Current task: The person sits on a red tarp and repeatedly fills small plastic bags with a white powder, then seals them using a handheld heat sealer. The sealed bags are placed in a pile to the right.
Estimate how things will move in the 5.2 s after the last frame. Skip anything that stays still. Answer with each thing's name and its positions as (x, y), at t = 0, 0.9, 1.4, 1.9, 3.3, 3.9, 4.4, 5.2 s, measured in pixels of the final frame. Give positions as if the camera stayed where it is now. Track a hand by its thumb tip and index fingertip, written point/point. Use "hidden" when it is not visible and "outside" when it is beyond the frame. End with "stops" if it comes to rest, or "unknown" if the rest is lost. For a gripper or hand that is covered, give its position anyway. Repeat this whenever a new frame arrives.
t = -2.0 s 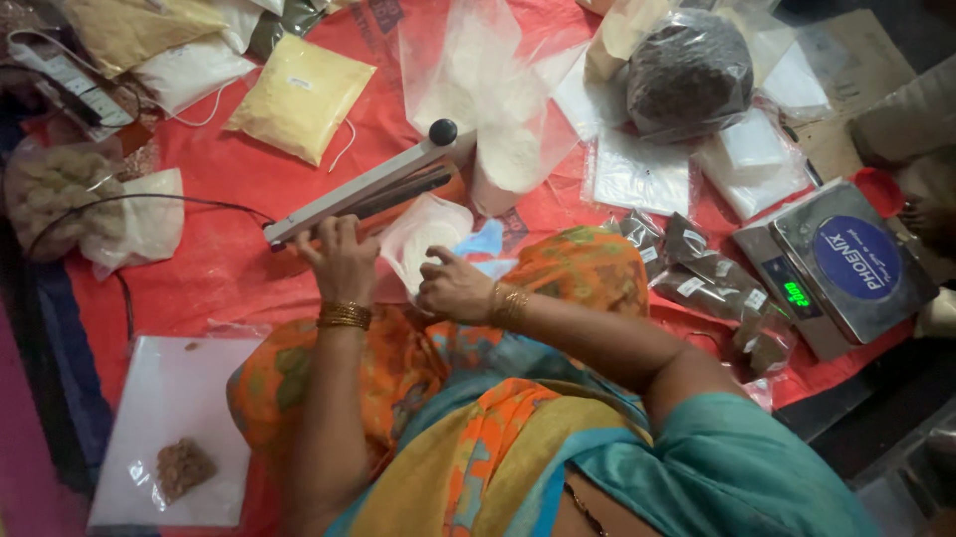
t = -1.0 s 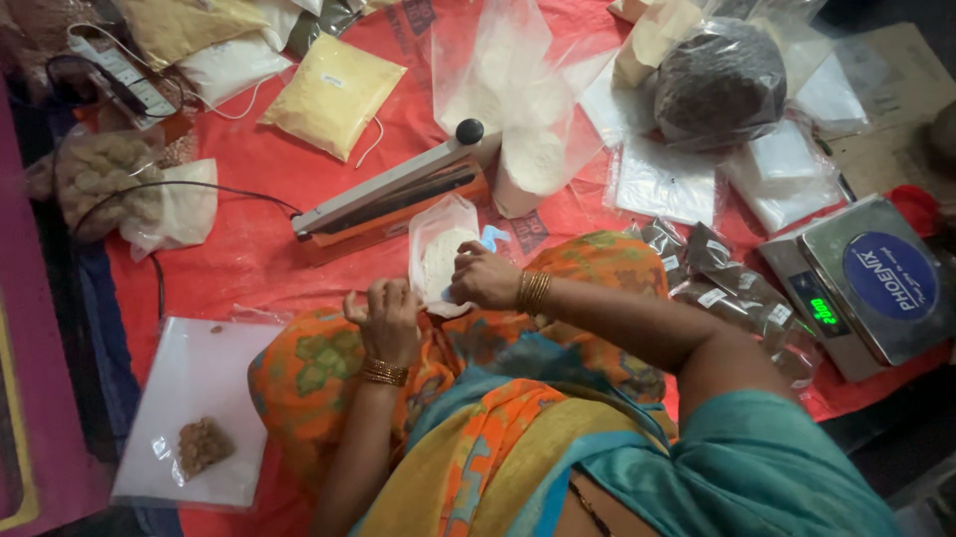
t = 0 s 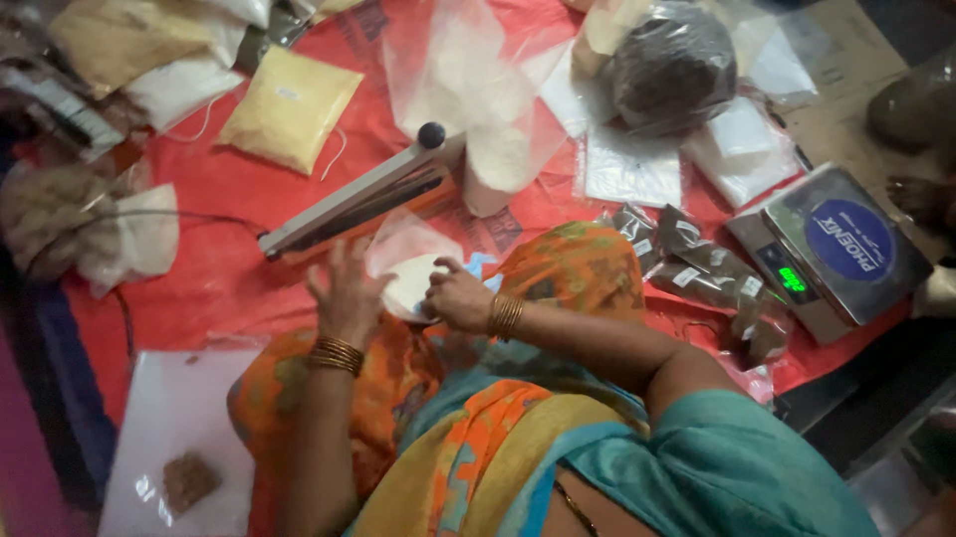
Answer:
clear bag of white powder: (412, 273) (437, 273) (437, 268) (417, 271) (422, 274) (411, 279) (410, 268) (416, 274)
light blue cloth: (481, 268) (476, 215) (485, 177) (475, 242) stops
left hand: (380, 287)/(388, 276) (416, 319)/(418, 321) (421, 311)/(413, 307) (363, 309)/(334, 274) (372, 267)/(375, 266) (347, 276)/(353, 287) (349, 273)/(357, 282) (343, 269)/(356, 279)
right hand: (439, 314)/(434, 314) (486, 266)/(485, 263) (487, 209)/(481, 205) (494, 219)/(505, 212) (463, 240)/(462, 245) (446, 229)/(446, 232) (446, 222)/(451, 221) (443, 205)/(450, 216)

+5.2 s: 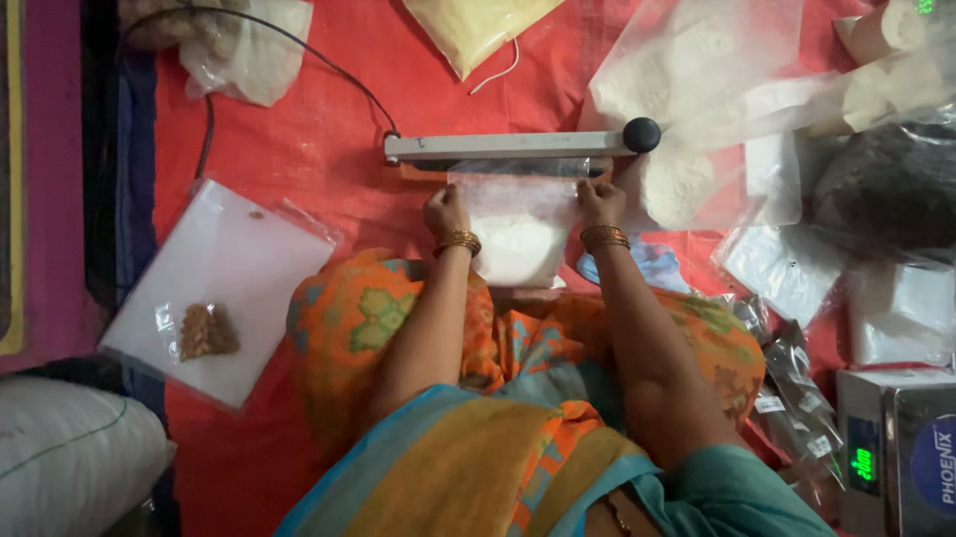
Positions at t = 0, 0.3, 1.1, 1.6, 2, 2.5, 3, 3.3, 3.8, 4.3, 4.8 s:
left hand: (453, 186)/(458, 203) (451, 187)/(457, 197) (449, 181)/(452, 195) (444, 182)/(448, 198) (443, 182)/(449, 199) (446, 182)/(449, 194) (450, 178)/(454, 190) (460, 177)/(456, 195) (440, 167)/(444, 181) (433, 170)/(451, 177) (463, 170)/(461, 176)
right hand: (582, 180)/(580, 193) (584, 180)/(583, 190) (615, 122)/(623, 94) (609, 130)/(605, 129) (609, 128)/(602, 130) (607, 131)/(602, 133) (644, 129)/(630, 122) (592, 175)/(593, 162) (524, 196)/(513, 170) (480, 203)/(475, 161) (618, 191)/(624, 172)

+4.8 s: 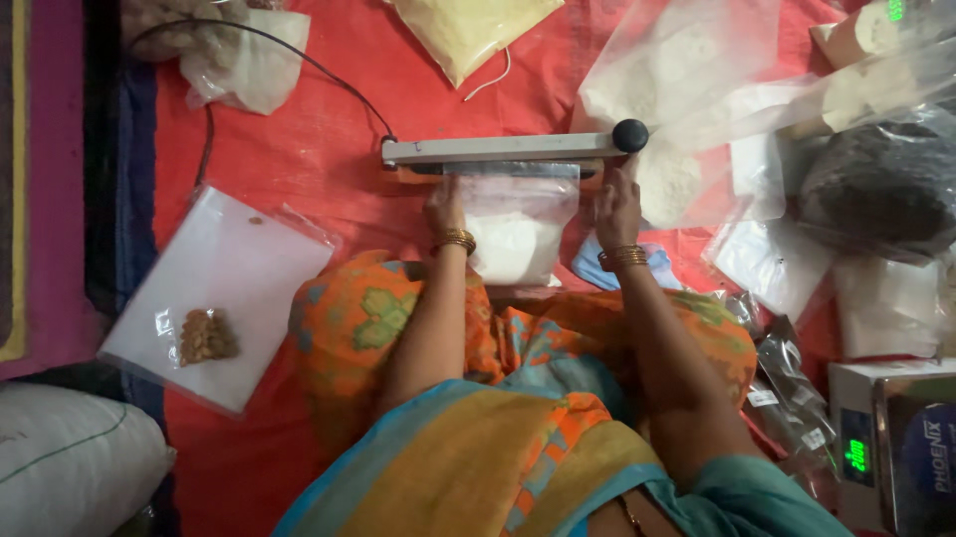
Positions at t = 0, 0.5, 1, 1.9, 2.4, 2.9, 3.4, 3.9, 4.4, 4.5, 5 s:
clear bag of white powder: (515, 230) (499, 238) (486, 202) outside outside hidden hidden hidden hidden hidden hidden
orange and grey heat sealer: (503, 157) (503, 157) (503, 157) (503, 151) (532, 131) stops
left hand: (455, 174)/(453, 180) (440, 201)/(451, 214) (375, 155)/(388, 164) (395, 142)/(403, 150) (378, 169)/(376, 161) (392, 282)/(372, 258) (499, 262)/(481, 255) (461, 307)/(445, 313) (400, 206)/(403, 227) (418, 194)/(416, 218) (474, 272)/(484, 249)
right hand: (606, 188)/(611, 170) (552, 232)/(554, 222) (550, 180)/(538, 172) (564, 256)/(568, 255) (724, 323)/(740, 303) (886, 281)/(866, 274) (714, 304)/(694, 289) (568, 303)/(570, 282) (551, 296)/(550, 287) (543, 292)/(545, 294) (485, 284)/(489, 280)

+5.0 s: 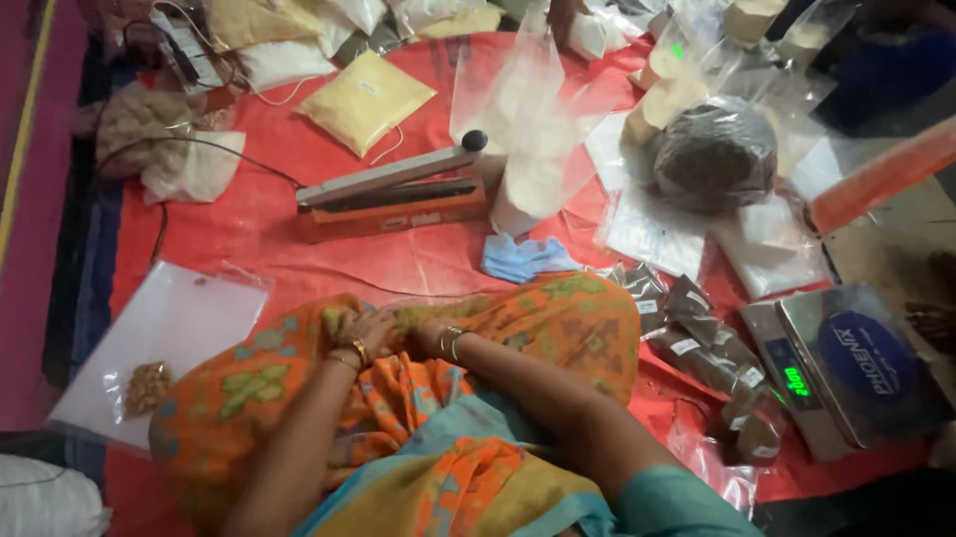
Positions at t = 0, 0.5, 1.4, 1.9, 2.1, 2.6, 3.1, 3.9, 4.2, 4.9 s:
clear bag of white powder: (530, 188) (530, 188) (530, 188) (530, 188) (530, 188) (530, 188) (530, 188) (516, 188) (469, 204) (391, 225)
left hand: (388, 336)/(394, 314) (291, 278)/(276, 274) (400, 320)/(388, 307) (404, 321)/(393, 314) (402, 323)/(392, 319) (380, 314)/(375, 315) (295, 316)/(300, 313) (307, 307)/(309, 309) (309, 306)/(310, 303) (306, 316)/(305, 316)
right hand: (400, 344)/(405, 342) (405, 316)/(394, 308) (422, 343)/(418, 334) (503, 305)/(496, 289) (552, 273)/(554, 269) (540, 276)/(545, 280) (546, 197)/(564, 184) (549, 138)/(543, 147) (517, 148)/(510, 152) (444, 252)/(441, 227)

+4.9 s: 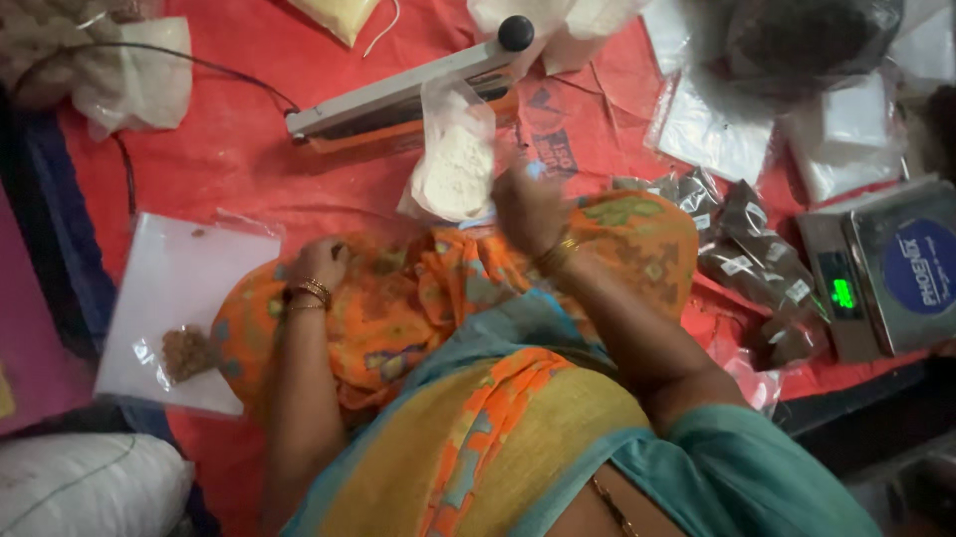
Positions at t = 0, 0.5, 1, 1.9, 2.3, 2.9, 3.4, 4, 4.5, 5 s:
clear bag of white powder: (454, 169) (454, 169) (454, 169) (454, 169) (454, 169) (442, 172) (454, 167) (444, 188) (447, 209) (485, 194)
light blue cloth: (485, 218) (483, 219) (572, 191) (502, 303) (540, 276) (502, 184) (500, 181) (525, 206) (521, 114) (585, 186)
left hand: (344, 250)/(342, 248) (336, 264)/(335, 262) (350, 221)/(352, 210) (502, 237)/(490, 242) (518, 245)/(515, 232) (416, 176)/(415, 174) (419, 179)/(407, 183) (457, 240)/(452, 236) (429, 250)/(431, 256) (434, 154)/(429, 158)
right hand: (506, 182)/(501, 150) (488, 210)/(490, 198) (627, 146)/(616, 153) (540, 237)/(531, 187) (547, 212)/(536, 176) (432, 200)/(434, 186) (529, 175)/(519, 181) (476, 241)/(477, 235) (498, 178)/(494, 184) (515, 222)/(503, 226)

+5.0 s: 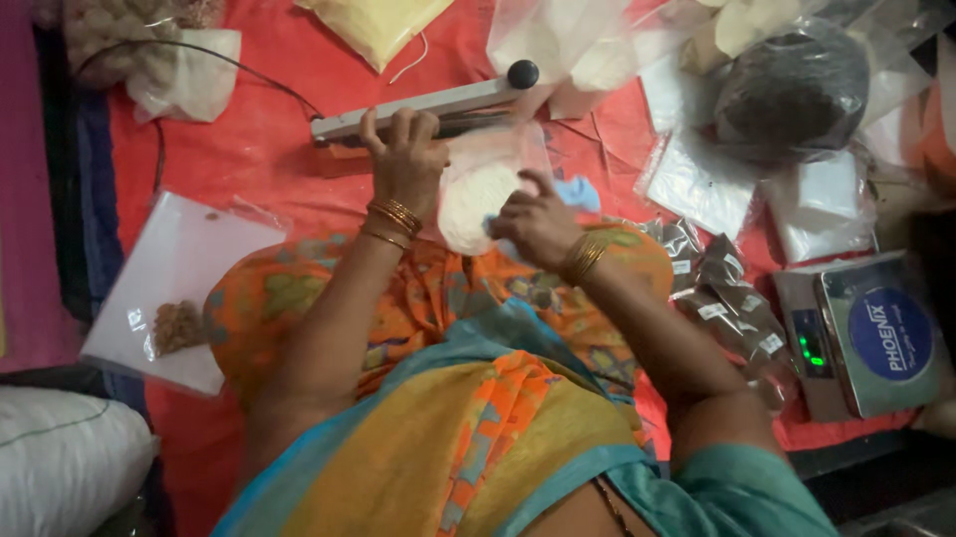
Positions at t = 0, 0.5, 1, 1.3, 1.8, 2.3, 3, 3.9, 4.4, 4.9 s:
clear bag of white powder: (482, 197) (484, 193) (485, 209) (482, 207) (469, 217) (465, 224) (451, 214) stops
light blue cloth: (572, 195) (549, 246) (521, 234) (562, 218) (526, 226) (582, 154) (559, 217) (551, 212) stops
left hand: (442, 155)/(438, 158) (450, 230)/(448, 234) (438, 241)/(436, 243) (433, 202)/(427, 201) (400, 217)/(399, 218) (400, 223)/(397, 223) (402, 256)/(380, 212) (231, 134)/(231, 120) (391, 265)/(391, 253) (404, 272)/(406, 265)
right hand: (507, 230)/(496, 232) (472, 248)/(464, 251) (527, 236)/(517, 242) (561, 204)/(548, 208) (531, 232)/(520, 231) (575, 156)/(567, 153) (568, 185)/(564, 180) (691, 162)/(680, 157) (572, 237)/(577, 241) (716, 85)/(685, 54)

